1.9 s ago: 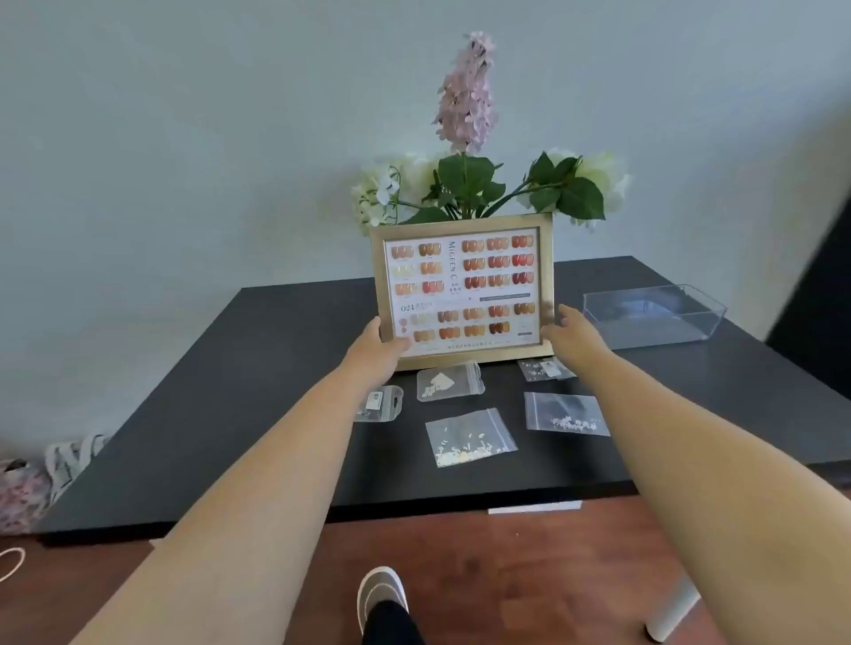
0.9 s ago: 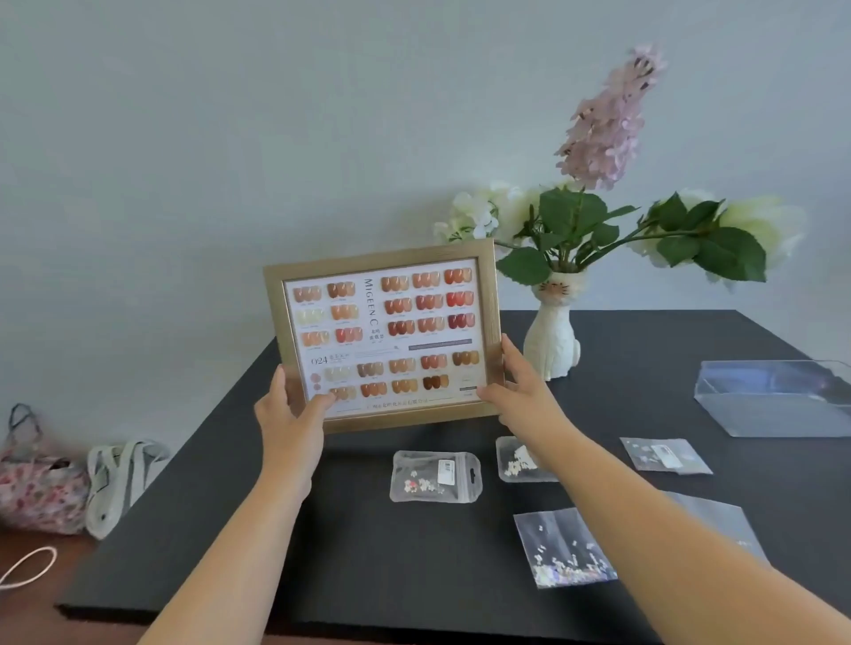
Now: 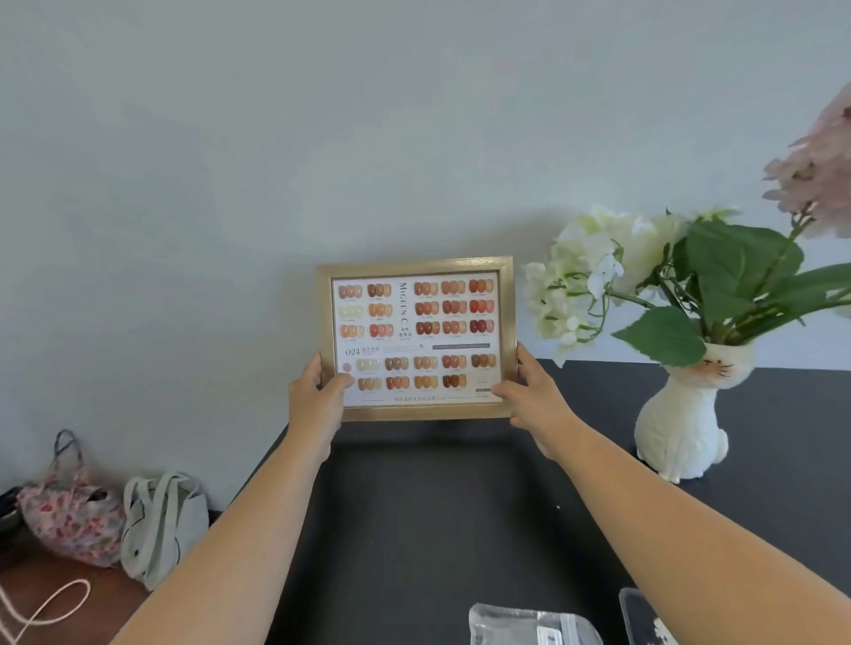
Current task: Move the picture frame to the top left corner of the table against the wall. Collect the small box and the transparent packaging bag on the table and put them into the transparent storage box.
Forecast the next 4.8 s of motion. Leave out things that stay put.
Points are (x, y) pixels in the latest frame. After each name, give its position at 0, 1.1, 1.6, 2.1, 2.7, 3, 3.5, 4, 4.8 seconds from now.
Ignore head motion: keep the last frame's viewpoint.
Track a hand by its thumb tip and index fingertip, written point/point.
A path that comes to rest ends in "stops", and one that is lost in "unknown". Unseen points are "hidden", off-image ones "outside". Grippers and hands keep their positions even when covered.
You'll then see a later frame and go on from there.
gold picture frame with nail color chart: (418, 339) (442, 324) (445, 325) stops
small clear pouch with pink and white charms: (535, 629) (535, 629) (535, 629) (535, 629) (535, 629) (530, 642) (766, 586) outside outside
small clear pouch with white charms: (644, 621) (644, 621) (644, 621) (644, 621) (644, 621) (680, 620) outside outside hidden
left hand: (350, 368)/(346, 357) (384, 353)/(370, 334) (394, 378)/(353, 358) (444, 433)/(445, 412) (518, 543)/(519, 546) outside/(534, 612) (773, 594)/(798, 599) outside outside
right hand: (491, 388)/(506, 343) (501, 376)/(515, 350) (521, 393)/(544, 361) (539, 426)/(532, 386) (627, 575)/(605, 543) outside/(698, 599) outside outside outside

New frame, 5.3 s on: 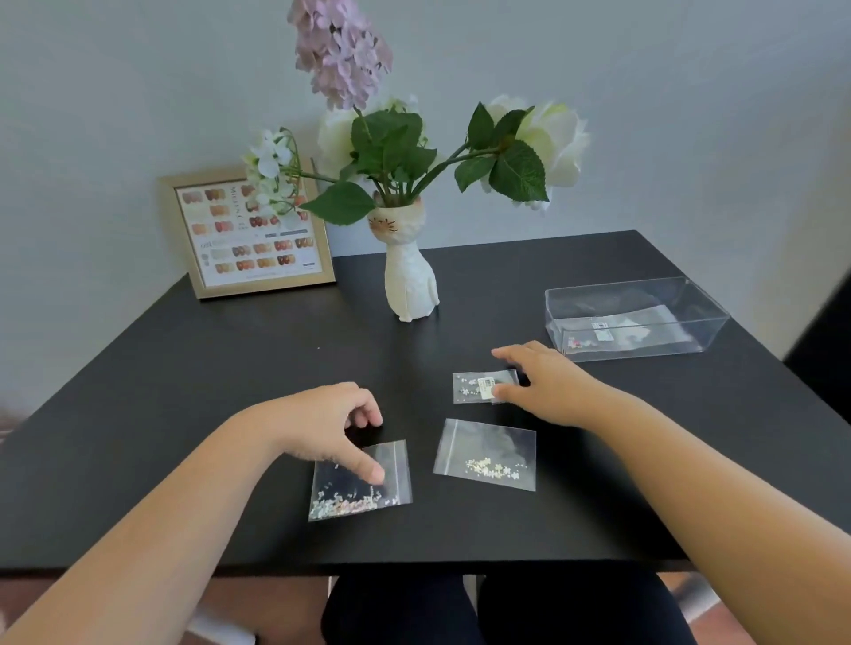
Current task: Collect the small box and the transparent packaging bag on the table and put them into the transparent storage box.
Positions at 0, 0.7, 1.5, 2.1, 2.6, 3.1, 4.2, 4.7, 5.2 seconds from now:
zip bag of colorful sequins: (360, 481) (377, 450) (416, 358) (600, 280) hidden hidden hidden hidden hidden
zip bag of white flower sequins: (487, 455) (487, 455) (487, 455) (487, 455) (487, 455) (487, 455) (524, 379) (633, 295) (633, 307)
tiny labeled zip bag of charms: (485, 387) (507, 378) (569, 340) (654, 307) hidden hidden hidden hidden hidden
left hand: (382, 480)/(380, 429) (382, 469)/(388, 419) (420, 365)/(432, 338) (588, 279)/(606, 243) (602, 285)/(600, 277) (520, 430)/(522, 399) (520, 398)/(527, 363) (615, 299)/(623, 273) (619, 304)/(625, 276)
right hand: (493, 387)/(490, 349) (512, 384)/(495, 373) (576, 345)/(575, 327) (691, 293)/(659, 284) (710, 297)/(686, 285) (682, 332)/(661, 314) (682, 356)/(661, 320) (685, 357)/(683, 305) (686, 353)/(679, 314)

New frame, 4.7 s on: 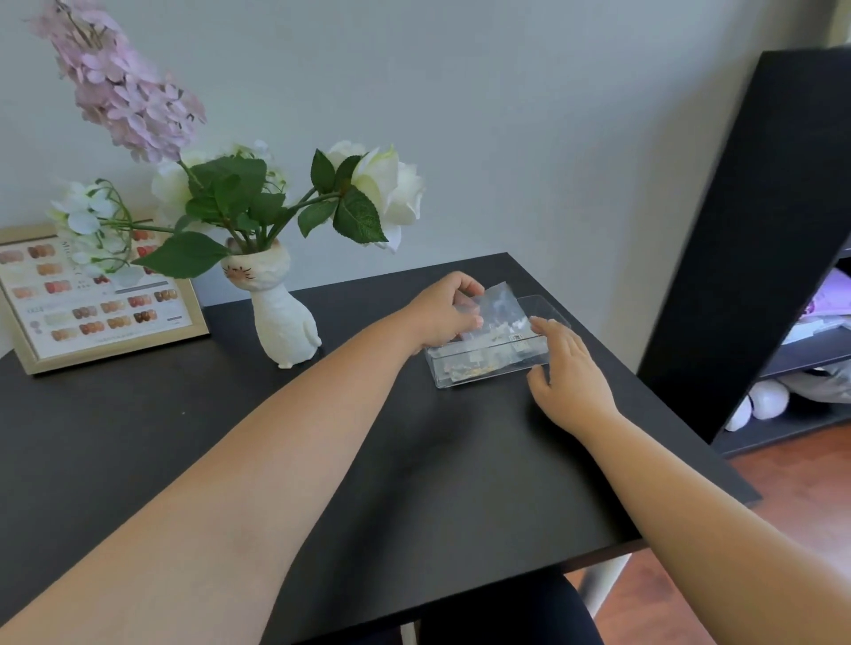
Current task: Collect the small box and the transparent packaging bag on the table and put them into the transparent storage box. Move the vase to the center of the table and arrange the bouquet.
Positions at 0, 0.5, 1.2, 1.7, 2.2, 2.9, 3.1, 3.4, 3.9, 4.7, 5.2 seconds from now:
zip bag of white flower sequins: (492, 317) (498, 326) (501, 347) (501, 347) (501, 347) (501, 347) (501, 347) (501, 347) (501, 347) hidden hidden
white cat-shaped vase: (277, 310) (277, 310) (277, 310) (277, 310) (277, 310) (275, 310) (277, 312) (279, 310) (277, 294) (257, 284) (257, 284)
pink lilac flower stem: (126, 86) (126, 86) (126, 86) (126, 86) (126, 86) (126, 86) (126, 86) (126, 86) (126, 86) (148, 67) (128, 65)
white hydrangea stem: (90, 229) (90, 229) (90, 229) (90, 229) (90, 229) (87, 224) (87, 228) (94, 233) (113, 219) (111, 203) (128, 176)
large white rose with leafy stem: (388, 190) (388, 190) (388, 190) (388, 190) (388, 190) (404, 187) (398, 187) (388, 179) (360, 160) (166, 109) (166, 109)
white rose stem: (344, 162) (344, 162) (344, 162) (344, 162) (344, 162) (334, 171) (330, 171) (324, 174) (308, 159) (232, 147) (145, 133)
small cream rose stem: (173, 190) (173, 190) (173, 190) (173, 190) (173, 190) (169, 189) (171, 190) (172, 189) (189, 180) (91, 163) (91, 163)
left hand: (477, 322)/(481, 297) (485, 325)/(487, 298) (462, 340)/(443, 309) (438, 334)/(422, 305) (257, 355)/(255, 344) (262, 340)/(262, 326) (268, 345)/(261, 329) (276, 343)/(263, 329) (274, 321)/(262, 300) (126, 186)/(59, 163) (165, 190)/(118, 144)
right hand: (542, 367)/(534, 320) (542, 364)/(532, 329) (551, 360)/(542, 325) (553, 357)/(536, 325) (380, 389)/(358, 379) (314, 340)/(312, 319) (316, 347)/(311, 321) (307, 342)/(311, 314) (299, 321)/(305, 295) (174, 131)/(218, 58) (187, 135)/(212, 129)

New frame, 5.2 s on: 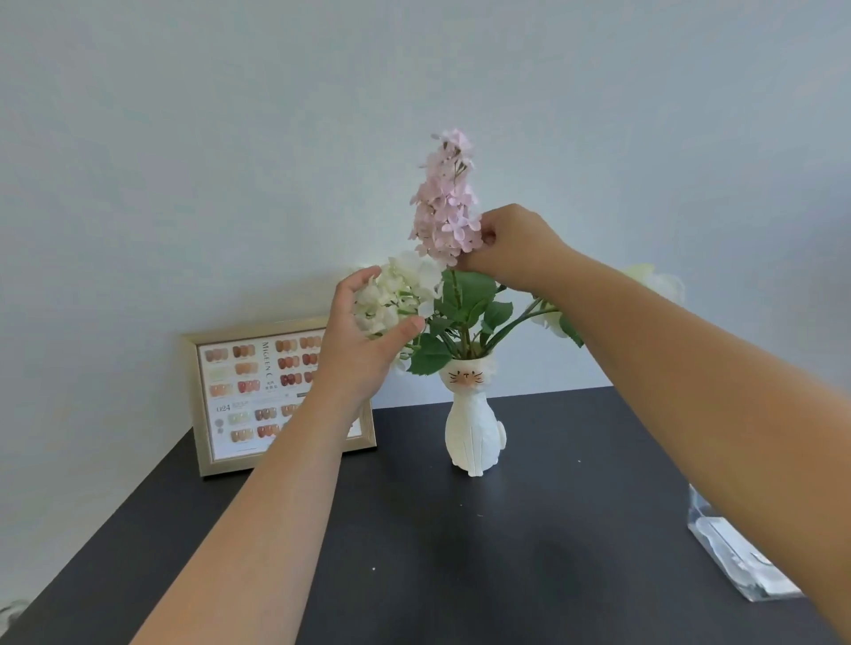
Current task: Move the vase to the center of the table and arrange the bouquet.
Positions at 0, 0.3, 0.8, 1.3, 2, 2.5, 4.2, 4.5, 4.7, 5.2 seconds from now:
pink lilac flower stem: (447, 203) (482, 161) (537, 149) (451, 211) (474, 223) stops
white hydrangea stem: (390, 302) (381, 301) (389, 310) (425, 317) (435, 311) (439, 305) (430, 305) (427, 306) stops
large white rose with leafy stem: (657, 287) (657, 287) (657, 287) (657, 287) (657, 287) (632, 255) (576, 351) (544, 278) (504, 296) (524, 321)
left hand: (425, 319)/(384, 270) (410, 316)/(373, 268) (414, 336)/(380, 285) (445, 342)/(416, 300) (451, 326)/(413, 294) (457, 324)/(418, 295) (450, 322)/(410, 300) (450, 323)/(412, 303) (449, 322)/(416, 303) (449, 326)/(412, 308)
right hand: (452, 263)/(488, 259) (486, 217)/(486, 223) (535, 208)/(524, 215) (465, 262)/(467, 261) (549, 267)/(546, 247) (532, 294)/(529, 301) (498, 311)/(484, 350) (474, 337)/(502, 342) (475, 345)/(494, 345) (506, 375)/(575, 293)

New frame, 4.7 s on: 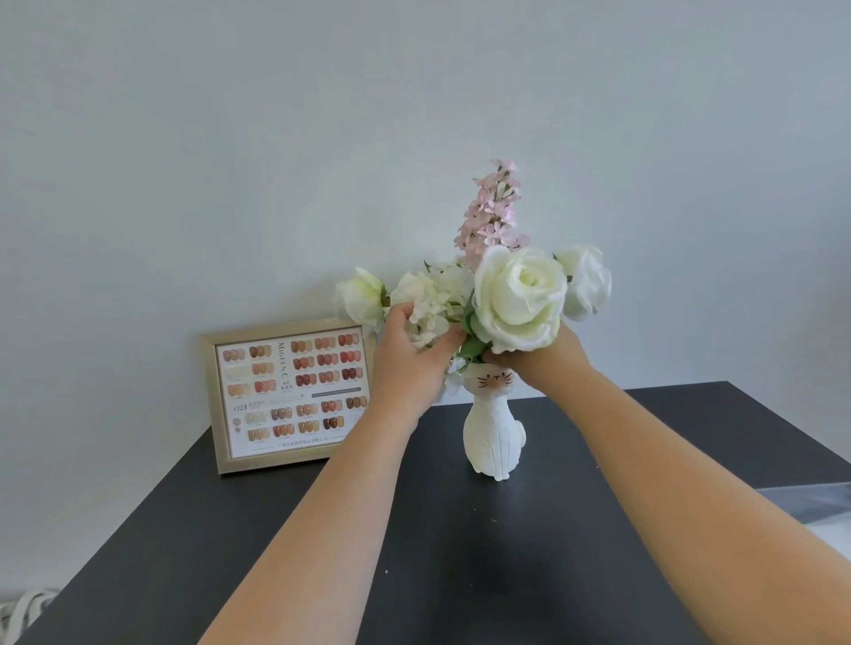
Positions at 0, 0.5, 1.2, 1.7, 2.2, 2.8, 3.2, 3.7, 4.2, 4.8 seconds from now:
white hydrangea stem: (436, 307) (437, 312) (448, 311) (461, 309) (456, 307) (454, 327) stops
large white rose with leafy stem: (520, 298) (540, 325) stops
white rose stem: (582, 281) (582, 281) (582, 281) (568, 249) (551, 261) (557, 289) (557, 289) hidden hidden hidden
small cream rose stem: (360, 295) (360, 295) (360, 295) (360, 295) (360, 295) (357, 296) (357, 274) (384, 191) (392, 174) (436, 220)
left hand: (463, 324)/(430, 304) (463, 329)/(425, 310) (495, 320)/(427, 283) (497, 328)/(437, 287) (477, 318)/(437, 284) (386, 325)/(408, 339) (380, 289)/(384, 296) (418, 223)/(359, 202) (428, 214)/(364, 182) (442, 258)/(396, 186)
right hand: (489, 347)/(509, 348) (521, 380)/(593, 296) (587, 308)/(557, 312) (541, 280)/(535, 288) (538, 278)/(538, 254) (545, 238)/(544, 216) (539, 245)/(540, 221) (523, 257)/(519, 234) (526, 265)/(522, 245) (533, 270)/(527, 251)

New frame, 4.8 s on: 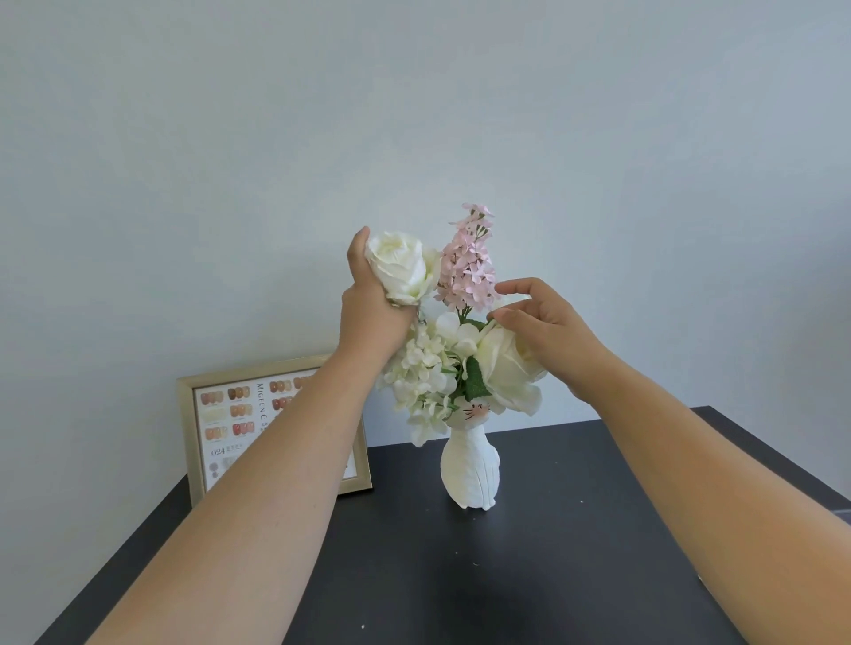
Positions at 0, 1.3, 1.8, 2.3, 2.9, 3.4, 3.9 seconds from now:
pink lilac flower stem: (467, 263) (467, 263) (467, 263) (467, 263) (461, 273) (441, 272) (436, 272)
white hydrangea stem: (425, 372) (435, 381) (417, 377) (422, 371) (412, 374) (387, 356) (383, 355)
large white rose with leafy stem: (508, 368) (514, 361) (505, 366) (487, 370) (497, 367) (458, 365) (446, 368)
white rose stem: hidden (524, 316) (528, 322) (528, 327) (529, 332) (517, 338) (516, 344)
small cream rose stem: (400, 265) (431, 310) (431, 310) (431, 310) (425, 309) (413, 306) (410, 305)
left hand: (413, 297)/(366, 231) (403, 285)/(398, 293) (344, 336)/(348, 328) (409, 315)/(382, 293) (434, 455)/(447, 448) (446, 445)/(442, 432) (451, 484)/(438, 456)
right hand: (499, 309)/(492, 290) (514, 301)/(493, 304) (546, 328)/(535, 326) (487, 308)/(482, 285) (490, 465)/(484, 447) (479, 473)/(482, 436) (477, 486)/(489, 441)

